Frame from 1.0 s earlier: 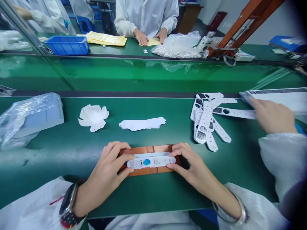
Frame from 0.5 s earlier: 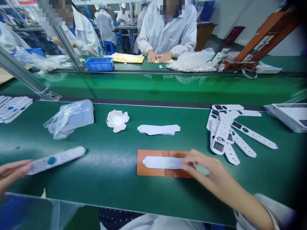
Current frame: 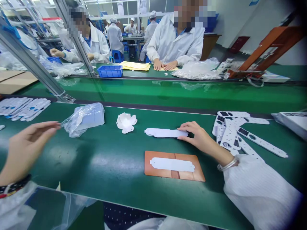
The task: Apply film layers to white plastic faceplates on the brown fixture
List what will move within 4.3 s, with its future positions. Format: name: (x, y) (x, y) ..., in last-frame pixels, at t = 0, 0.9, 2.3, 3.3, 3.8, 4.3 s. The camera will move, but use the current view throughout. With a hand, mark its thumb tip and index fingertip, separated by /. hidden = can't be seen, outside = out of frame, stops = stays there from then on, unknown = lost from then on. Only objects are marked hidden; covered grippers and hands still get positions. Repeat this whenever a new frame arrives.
white film strip: (166, 133) (165, 131) (171, 130) (179, 128) (172, 154) (173, 164)
left hand: (68, 129)/(71, 125) (151, 133)/(151, 130) (151, 130)/(151, 131) (156, 127)/(161, 123) (159, 150)/(158, 157) (156, 169)/(158, 158)
right hand: (178, 135)/(176, 131) (174, 134)/(174, 130) (182, 130)/(183, 128) (191, 134)/(194, 129) (187, 163)/(184, 151) (188, 171)/(185, 162)

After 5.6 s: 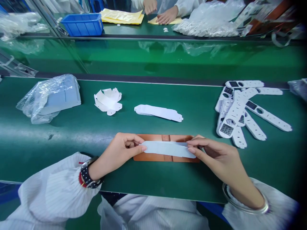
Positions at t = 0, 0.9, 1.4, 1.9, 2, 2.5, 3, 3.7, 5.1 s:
left hand: (147, 146)/(146, 149) (145, 147)/(145, 148) (142, 154)/(145, 146) (143, 152)/(143, 154) (143, 151)/(145, 150) (142, 147)/(148, 143) (143, 153)/(151, 140) (142, 151)/(148, 145) (142, 157)/(146, 147)
right hand: (190, 149)/(187, 145) (187, 147)/(184, 145) (189, 145)/(190, 147) (186, 153)/(183, 150) (186, 152)/(182, 150) (184, 147)/(179, 148) (188, 148)/(187, 149) (179, 144)/(179, 146) (184, 153)/(182, 138)

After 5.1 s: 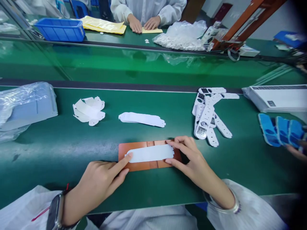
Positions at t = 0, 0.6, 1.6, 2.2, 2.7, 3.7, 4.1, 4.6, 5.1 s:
white film strip: (150, 153) (149, 154) (149, 154) (149, 155) (150, 154) (152, 153) (155, 117) (147, 118) (147, 118)
left hand: (126, 169)/(131, 156) (126, 170)/(132, 155) (126, 170)/(132, 156) (125, 168)/(131, 157) (150, 161)/(155, 149) (143, 157)/(152, 149) (134, 157)/(144, 149) (127, 158)/(134, 151) (127, 160)/(132, 152)
right hand: (168, 158)/(165, 143) (169, 158)/(168, 147) (173, 161)/(170, 152) (171, 157)/(167, 146) (170, 159)/(167, 145) (182, 155)/(178, 158) (176, 121)/(174, 119) (171, 156)/(167, 147) (173, 156)/(167, 148)

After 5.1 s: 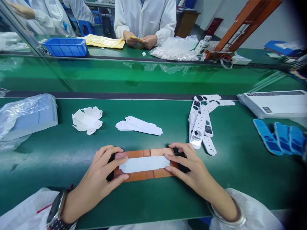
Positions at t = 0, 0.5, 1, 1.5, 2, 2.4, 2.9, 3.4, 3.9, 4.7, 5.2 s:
white backing liner: hidden hidden hidden hidden hidden hidden hidden hidden (143, 163) (142, 164) (204, 163)
left hand: (123, 170)/(128, 161) (118, 176)/(126, 168) (119, 177)/(126, 162) (121, 180)/(129, 165) (119, 183)/(127, 166) (99, 170)/(102, 152) (106, 170)/(114, 163) (117, 165)/(119, 155) (121, 162)/(117, 158) stops
right hand: (169, 165)/(163, 156) (171, 169)/(164, 162) (172, 168)/(165, 160) (172, 168)/(166, 159) (164, 170)/(158, 165) (123, 169)/(121, 168) (125, 170)/(124, 170) (120, 176)/(123, 168) (122, 165)/(125, 173) (129, 165)/(126, 172) (229, 163)/(230, 168)

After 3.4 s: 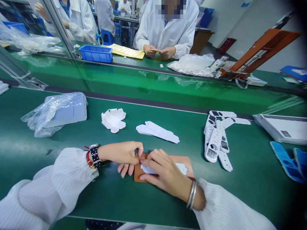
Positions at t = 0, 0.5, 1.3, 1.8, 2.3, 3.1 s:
white backing liner: hidden (164, 166) (164, 167) (220, 178) (180, 156) (111, 119)
left hand: (138, 165)/(140, 156) (143, 162)/(140, 158) (143, 164)/(140, 158) (143, 164)/(139, 158) (143, 164)/(138, 156) (137, 172)/(134, 162)
right hand: (141, 175)/(143, 169) (143, 166)/(146, 174) (151, 166)/(148, 173) (248, 182)/(249, 187) unknown

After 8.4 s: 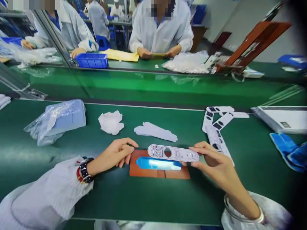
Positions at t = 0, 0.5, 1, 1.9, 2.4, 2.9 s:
white plastic faceplate: (173, 153) (184, 146) (177, 151) (185, 153) (163, 165) (161, 164)
left hand: (136, 147)/(138, 148) (137, 174)/(138, 149) (138, 175)/(137, 153) (140, 168)/(137, 152) (140, 170)/(141, 158) (138, 169)/(142, 161)
right hand: (190, 161)/(188, 149) (196, 159)/(200, 148) (193, 162)/(194, 151) (201, 165)/(195, 154) (180, 170)/(177, 158) (178, 169)/(174, 157)

